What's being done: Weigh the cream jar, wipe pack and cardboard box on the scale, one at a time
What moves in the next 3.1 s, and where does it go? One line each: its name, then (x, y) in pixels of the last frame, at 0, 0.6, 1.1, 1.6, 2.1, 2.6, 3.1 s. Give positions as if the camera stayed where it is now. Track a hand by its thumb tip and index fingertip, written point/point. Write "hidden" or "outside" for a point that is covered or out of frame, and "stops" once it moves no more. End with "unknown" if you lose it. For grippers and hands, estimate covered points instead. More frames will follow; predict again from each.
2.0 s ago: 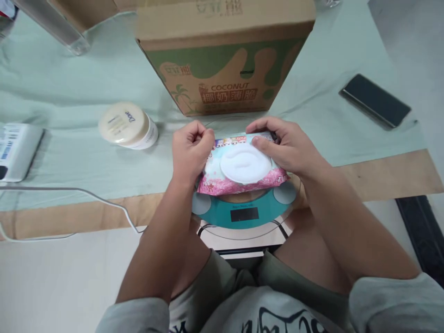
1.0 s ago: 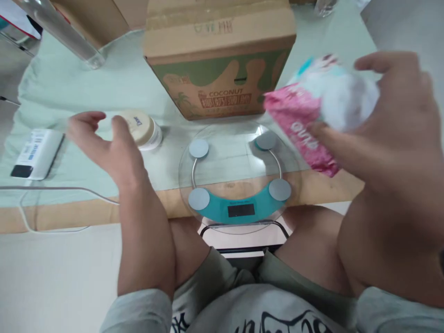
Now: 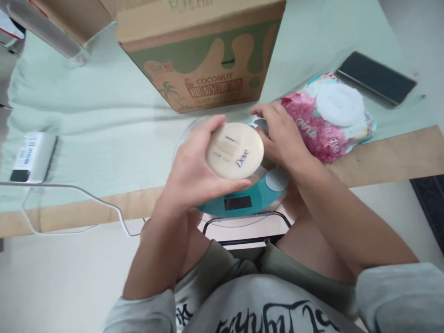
pink wet wipe pack: (327, 117) (327, 117) (327, 117) (327, 117) (324, 113) (216, 159) (230, 154)
Dove cream jar: (235, 152) (239, 155) (228, 148) (182, 141) (128, 133) stops
left hand: (252, 187)/(230, 121) (205, 129)/(193, 150) (238, 179)/(210, 119) unknown
right hand: (258, 129)/(248, 113) (259, 120)/(251, 127) (259, 123)/(251, 127) (281, 109)/(272, 105) (317, 120)/(340, 82) (249, 162)/(211, 131) (254, 119)/(244, 125)

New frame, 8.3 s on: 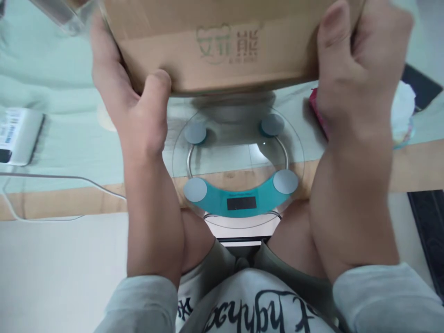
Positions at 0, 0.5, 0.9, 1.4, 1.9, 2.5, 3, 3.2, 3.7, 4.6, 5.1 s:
pink wet wipe pack: (399, 113) (399, 113) (399, 113) (355, 111) (233, 159) (235, 159) (349, 94) (339, 112) (351, 127) stops
Dove cream jar: (106, 117) (106, 117) (106, 117) (106, 117) (106, 117) (123, 113) (131, 111) (130, 110) (258, 155) (259, 156) (123, 114)
coconut-print cardboard box: (232, 42) (227, 42) (227, 50) stops
right hand: outside/(307, 22) (274, 64)/(305, 10) (357, 68)/(421, 9) (337, 118)/(391, 67) (225, 173)/(221, 119) (235, 169)/(234, 123) (323, 101)/(370, 55) (303, 118)/(360, 66) (257, 143)/(250, 131) (259, 143)/(250, 132) (270, 141)/(252, 131)

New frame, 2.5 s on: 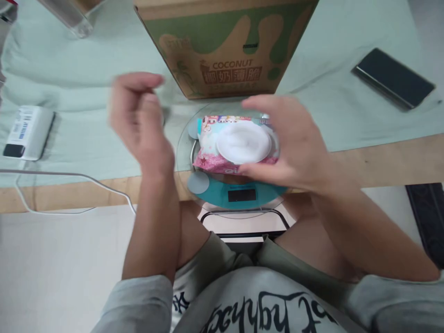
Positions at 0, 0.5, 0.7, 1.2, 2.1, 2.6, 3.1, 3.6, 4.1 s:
pink wet wipe pack: (234, 145) (341, 86) (334, 105) (343, 114) (343, 114) (343, 114) (333, 108) (267, 129) (252, 146)
Dove cream jar: (136, 109) (136, 109) (135, 107) (257, 145) (258, 147) (128, 111) (132, 117) stops
left hand: (154, 105)/(164, 90) (148, 118)/(107, 89) (161, 118)/(111, 94) (271, 183)/(260, 111) (266, 180)/(265, 131) (147, 111)/(111, 103) (225, 126)/(221, 136) (200, 110)/(200, 112) (214, 114)/(207, 124)
right hand: (235, 158)/(234, 115) (318, 93)/(362, 49) (301, 112)/(354, 60) (257, 137)/(250, 126) (258, 137)/(250, 127) (269, 136)/(252, 126) (324, 120)/(356, 74) (272, 146)/(271, 104) (286, 98)/(279, 118)

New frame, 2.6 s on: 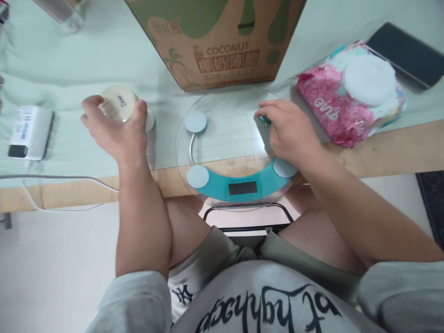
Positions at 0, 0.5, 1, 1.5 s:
pink wet wipe pack: (350, 94) (337, 93) (261, 112) (249, 136)
left hand: (143, 106)/(106, 99) (221, 117)/(218, 129) (195, 102)/(196, 104) (210, 106)/(203, 117)
right hand: (269, 127)/(251, 118) (327, 108)/(363, 54) (270, 135)/(268, 89) (285, 84)/(279, 107)

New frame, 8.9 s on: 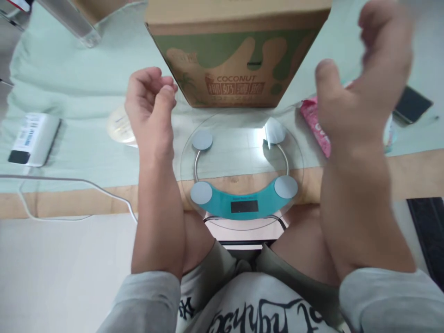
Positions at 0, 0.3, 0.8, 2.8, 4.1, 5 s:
pink wet wipe pack: (330, 122) (341, 124) (260, 138) (352, 108) (341, 125) (338, 119)
Dove cream jar: (122, 127) (122, 127) (122, 127) (138, 115) (255, 156) (140, 125)
left hand: (170, 88)/(160, 78) (102, 89)/(148, 97) (132, 84)/(174, 114) (169, 128)/(105, 90) (266, 194)/(260, 125) (171, 133)/(101, 95)
right hand: (313, 73)/(348, 13) (329, 132)/(354, 89) (278, 157)/(272, 93) (336, 117)/(382, 73) (276, 136)/(269, 114) (320, 115)/(366, 82)

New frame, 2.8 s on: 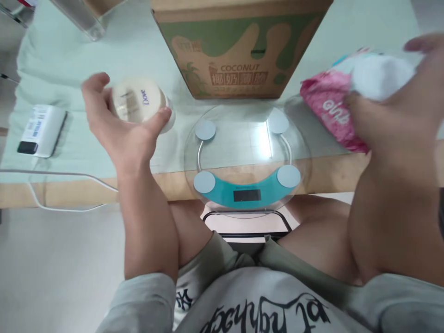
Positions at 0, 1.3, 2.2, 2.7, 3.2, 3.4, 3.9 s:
pink wet wipe pack: (355, 94) (344, 106) (340, 106) (240, 138) (254, 142) (258, 141) (254, 137)
Dove cream jar: (142, 105) (257, 142) (144, 115) (140, 110) stops
left hand: (172, 119)/(110, 78) (268, 180)/(263, 110) (173, 124)/(105, 85) (196, 107)/(205, 88) (246, 129)/(248, 122) (246, 129)/(248, 119) (158, 90)/(167, 96)
right hand: (338, 107)/(386, 60) (278, 125)/(272, 103) (323, 105)/(369, 69) (250, 153)/(236, 115) (271, 122)/(261, 121) (275, 121)/(262, 117) (261, 147)/(256, 106)

